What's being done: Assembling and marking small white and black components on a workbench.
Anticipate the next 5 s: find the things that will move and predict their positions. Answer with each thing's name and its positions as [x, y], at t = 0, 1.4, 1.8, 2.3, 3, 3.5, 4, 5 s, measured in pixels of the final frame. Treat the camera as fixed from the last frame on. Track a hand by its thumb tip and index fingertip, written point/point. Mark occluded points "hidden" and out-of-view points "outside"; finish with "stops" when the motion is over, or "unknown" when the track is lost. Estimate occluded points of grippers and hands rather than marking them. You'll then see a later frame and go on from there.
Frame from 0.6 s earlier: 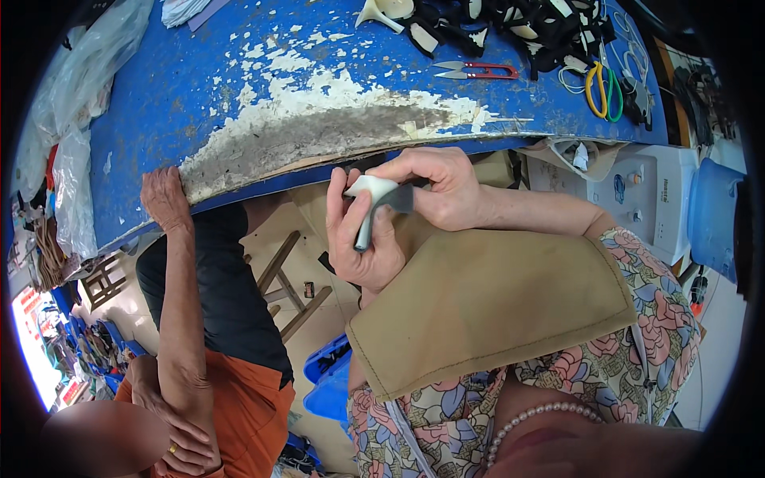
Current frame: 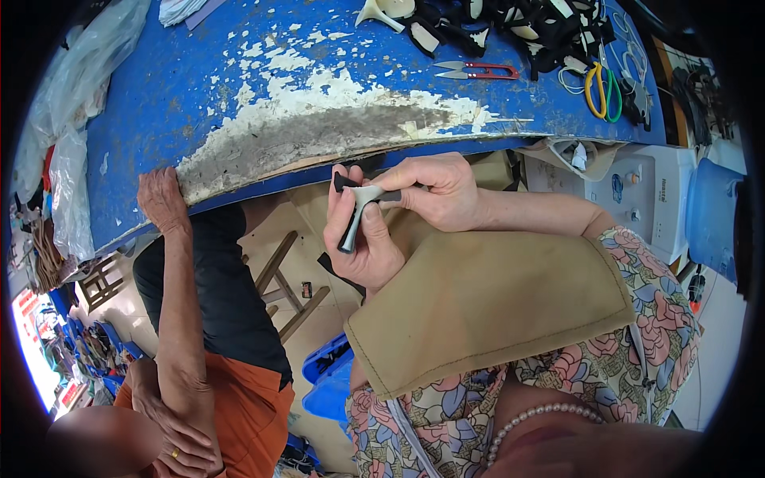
white shoe heel with black fabric cover: [361, 206] [381, 207] [415, 223] [388, 209] [394, 196] [387, 211] [385, 226] [401, 237]
left hand: [367, 206]/[343, 187] [400, 205]/[397, 193] [397, 209]/[416, 192] [374, 203]/[388, 191] [361, 195]/[365, 170] [372, 209]/[370, 190] [367, 219]/[366, 201] [338, 229]/[361, 213]
right hand: [390, 194]/[374, 185] [387, 217]/[369, 202] [386, 189]/[385, 192] [389, 176]/[380, 177] [409, 200]/[401, 182] [420, 194]/[406, 201] [416, 208]/[405, 206] [402, 229]/[394, 222]

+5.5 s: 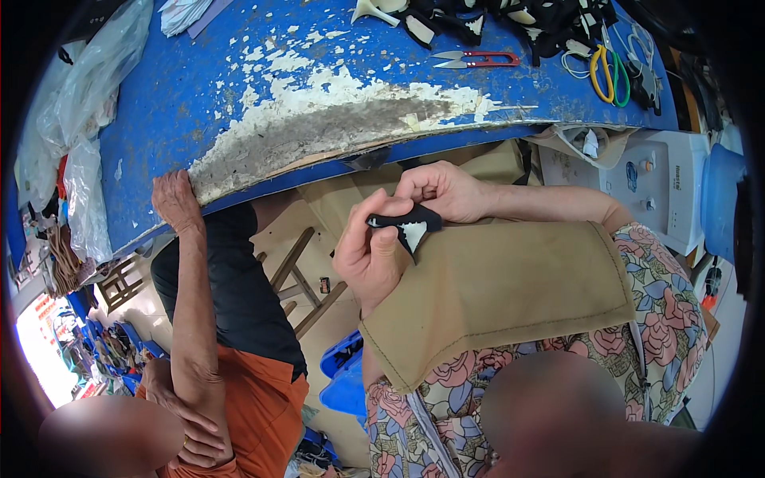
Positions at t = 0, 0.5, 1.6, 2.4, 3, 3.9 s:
white shoe heel with black fabric cover: [410, 226] [391, 198] [392, 188] [384, 189] [387, 203] [421, 247]
left hand: [391, 225]/[379, 189] [336, 207]/[335, 179] [249, 175]/[255, 177] [367, 202]/[386, 203] [192, 176]/[192, 172] [183, 174]/[183, 177]
right hand: [408, 219]/[400, 211] [410, 196]/[399, 182] [409, 193]/[385, 172] [403, 189]/[381, 165] [406, 200]/[379, 177] [394, 237]/[378, 262]

